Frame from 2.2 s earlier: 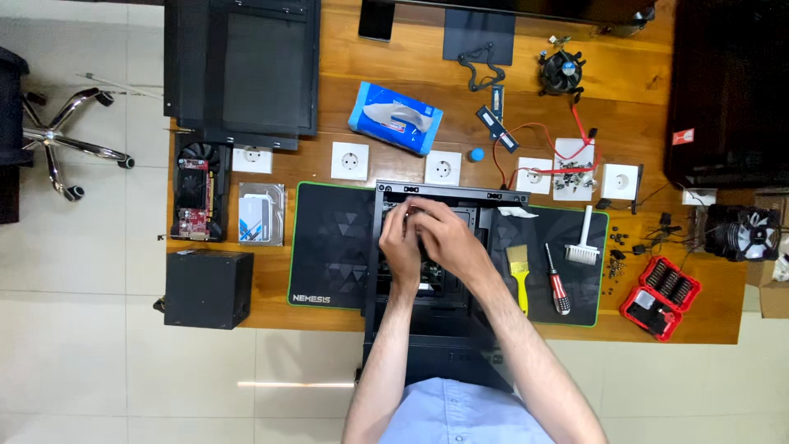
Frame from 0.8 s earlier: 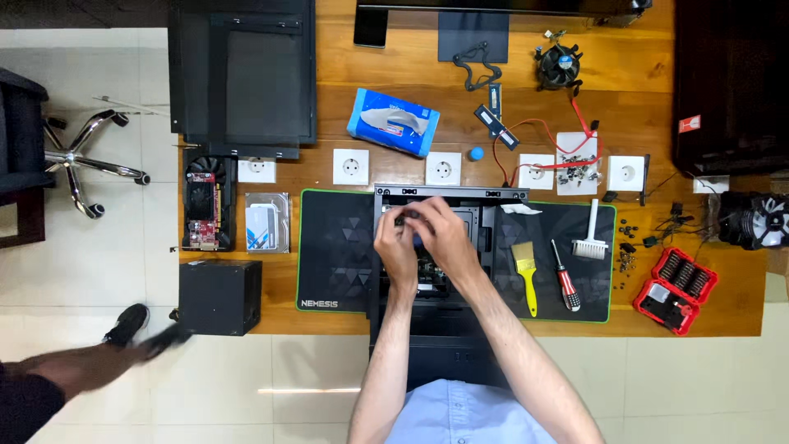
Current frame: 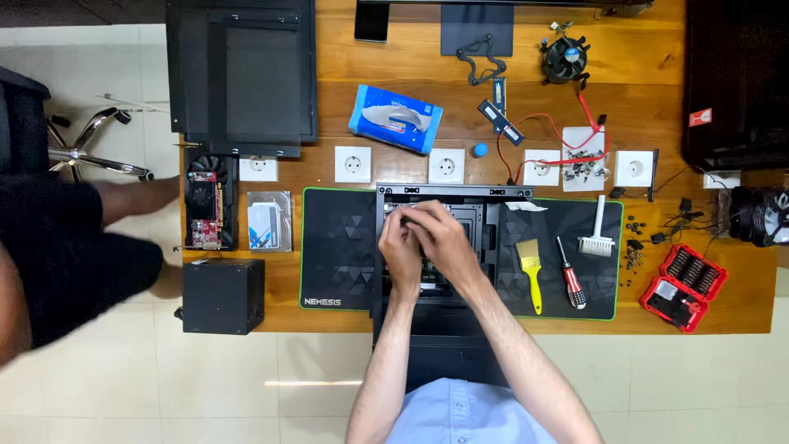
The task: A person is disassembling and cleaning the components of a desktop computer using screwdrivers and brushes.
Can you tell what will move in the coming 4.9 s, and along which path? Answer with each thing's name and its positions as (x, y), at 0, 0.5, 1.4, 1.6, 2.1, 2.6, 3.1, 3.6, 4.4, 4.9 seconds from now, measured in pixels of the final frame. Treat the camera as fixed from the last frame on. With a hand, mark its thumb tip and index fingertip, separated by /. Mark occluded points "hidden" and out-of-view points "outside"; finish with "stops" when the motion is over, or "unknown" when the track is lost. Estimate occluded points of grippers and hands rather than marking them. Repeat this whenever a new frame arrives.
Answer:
red and black screwdriver: (406, 220) (405, 217) (444, 242) (449, 268) (438, 273) (425, 265) (423, 264) (417, 266) (418, 268) (434, 279)
left hand: (416, 221)/(410, 208) (415, 221)/(411, 205) (442, 242)/(446, 220) (439, 262)/(447, 250) (426, 263)/(437, 252) (415, 253)/(425, 249) (411, 255)/(421, 248) (408, 257)/(413, 248) (409, 257)/(417, 247) (423, 274)/(435, 253)
right hand: (411, 226)/(401, 212) (413, 222)/(397, 211) (451, 251)/(451, 235) (489, 269)/(460, 250) (417, 222)/(411, 219) (403, 210)/(403, 210) (394, 206)/(403, 208) (393, 206)/(401, 207) (397, 209)/(401, 214) (423, 225)/(422, 212)

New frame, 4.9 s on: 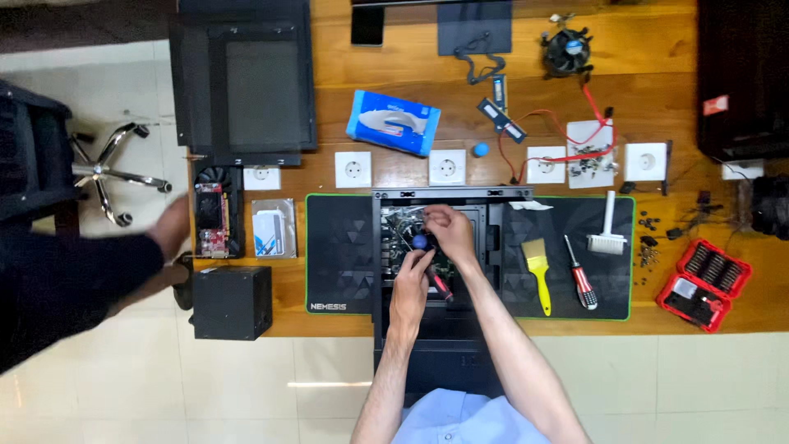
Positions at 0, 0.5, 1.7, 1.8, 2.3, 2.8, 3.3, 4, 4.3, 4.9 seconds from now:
red and black screwdriver: (435, 277) (510, 320) (599, 319) (598, 318) (606, 327) (542, 314) (519, 288) (496, 265) (498, 264) (485, 243)
left hand: (424, 272)/(435, 251) (499, 316)/(520, 292) (589, 316)/(611, 294) (589, 315)/(610, 292) (594, 322)/(612, 294) (517, 296)/(530, 271) (497, 275)/(510, 254) (482, 256)/(494, 235) (482, 257)/(492, 235) (485, 256)/(475, 221)
right hand: (425, 223)/(423, 211) (543, 292)/(533, 281) (653, 270)/(657, 269) (655, 269)/(658, 267) (686, 276)/(679, 274) (539, 324)/(541, 307) (514, 288)/(514, 276) (494, 263)/(496, 258) (493, 263)/(496, 258) (475, 244)/(481, 240)

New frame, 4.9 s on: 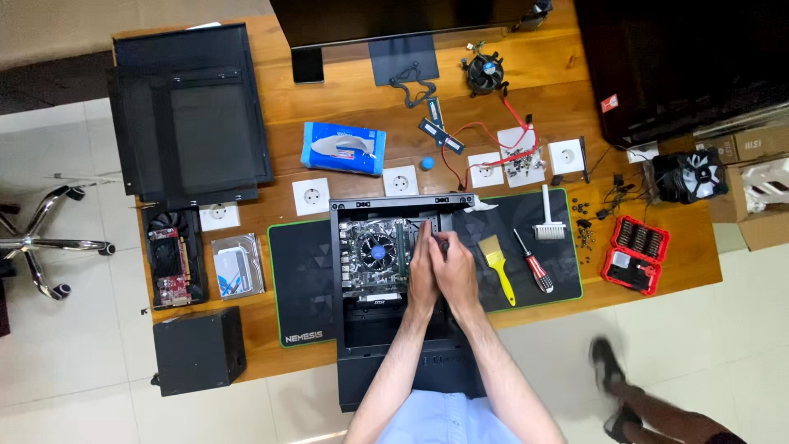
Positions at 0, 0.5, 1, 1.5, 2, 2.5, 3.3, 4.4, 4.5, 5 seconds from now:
red and black screwdriver: (439, 241) (442, 231) (437, 220) (432, 223) (431, 229) (436, 229) (443, 226) stops
left hand: (442, 253)/(426, 222) (435, 235)/(435, 222) (425, 231)/(432, 214) (434, 230)/(432, 214) (433, 232)/(435, 220) (438, 233)/(439, 217) (443, 232)/(440, 225) (419, 247)/(413, 237) (408, 237)/(404, 228) (405, 227)/(407, 225)
right hand: (430, 242)/(434, 238) (432, 233)/(444, 228) (447, 233)/(439, 235) (432, 227)/(434, 227) (429, 236)/(431, 235) (438, 240)/(433, 232) (450, 230)/(448, 225) (450, 238)/(447, 233) (449, 240)/(445, 232) (460, 240)/(450, 235)

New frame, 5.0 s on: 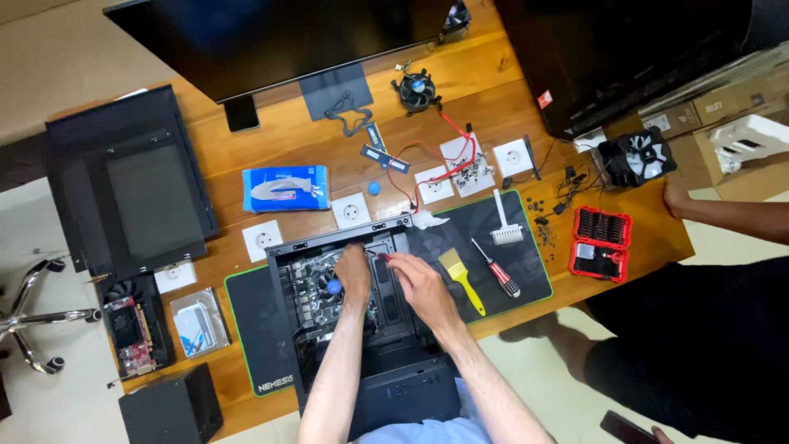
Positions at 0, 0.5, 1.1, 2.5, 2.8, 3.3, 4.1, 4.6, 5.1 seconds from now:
red and black screwdriver: (383, 257) (395, 253) (461, 262) (506, 292) (544, 279) (551, 263) (569, 265) (502, 293) (433, 319)
left hand: (362, 255)/(364, 253) (356, 255)/(362, 258) (386, 258)/(384, 259) (461, 294)/(471, 294) (486, 299)/(492, 298) (483, 309)/(488, 308) (545, 329)/(527, 298) (471, 312)/(477, 305) (417, 323)/(416, 309)
right hand: (397, 270)/(386, 267) (412, 264)/(401, 261) (473, 260)/(472, 246) (484, 291)/(483, 288) (524, 270)/(525, 268) (540, 256)/(541, 254) (557, 243)/(559, 247) (517, 265)/(502, 273) (441, 319)/(437, 312)

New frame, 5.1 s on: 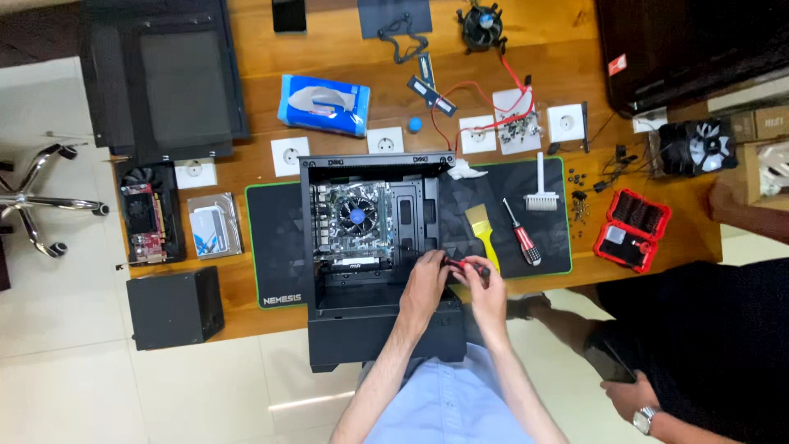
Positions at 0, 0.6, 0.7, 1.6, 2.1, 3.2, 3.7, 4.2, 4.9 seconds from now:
red and black screwdriver: (461, 265) (450, 262) (450, 262) (445, 263) (424, 267) (412, 258) (405, 247) (407, 245) (400, 245)
left hand: (446, 265)/(446, 252) (441, 266)/(441, 253) (441, 266)/(440, 253) (432, 265)/(439, 248) (421, 275)/(424, 255) (409, 270)/(411, 246) (411, 252)/(405, 244) (408, 255)/(412, 243) (413, 258)/(419, 246)
right hand: (469, 267)/(466, 260) (465, 263)/(462, 257) (466, 263)/(462, 257) (441, 265)/(442, 258) (421, 277)/(418, 272) (416, 269)/(405, 268) (398, 256)/(412, 245) (404, 256)/(409, 230) (406, 246)/(394, 236)

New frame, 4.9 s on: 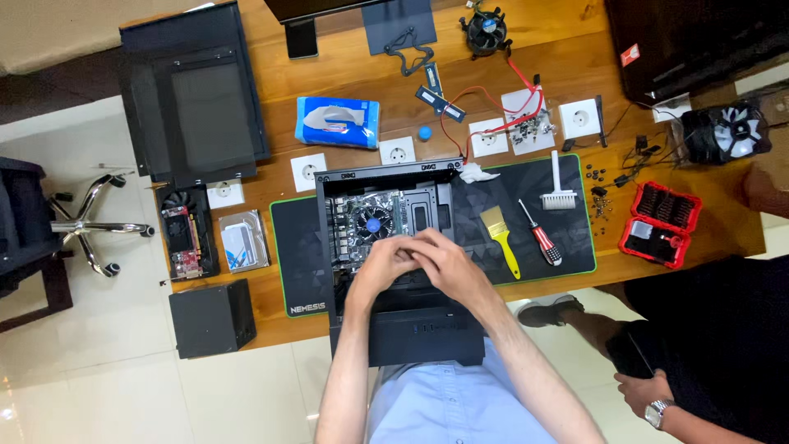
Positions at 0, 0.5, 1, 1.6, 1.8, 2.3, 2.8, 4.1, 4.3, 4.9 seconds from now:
red and black screwdriver: (408, 253) (405, 252) (413, 249) (411, 249) (414, 248) (408, 249) (395, 264) (339, 299) (342, 304) (346, 309)
left hand: (423, 265)/(428, 253) (415, 261)/(420, 252) (420, 259)/(418, 247) (424, 256)/(419, 247) (419, 258)/(419, 247) (418, 261)/(414, 252) (413, 268)/(409, 258) (354, 297)/(349, 292) (358, 303)/(354, 297) (363, 306)/(356, 300)
right hand: (412, 254)/(401, 245) (420, 255)/(400, 248) (415, 262)/(409, 234) (420, 254)/(410, 241) (417, 259)/(410, 234) (417, 254)/(407, 238) (438, 241)/(432, 234) (415, 263)/(417, 261) (410, 262)/(416, 258) (405, 261)/(414, 259)

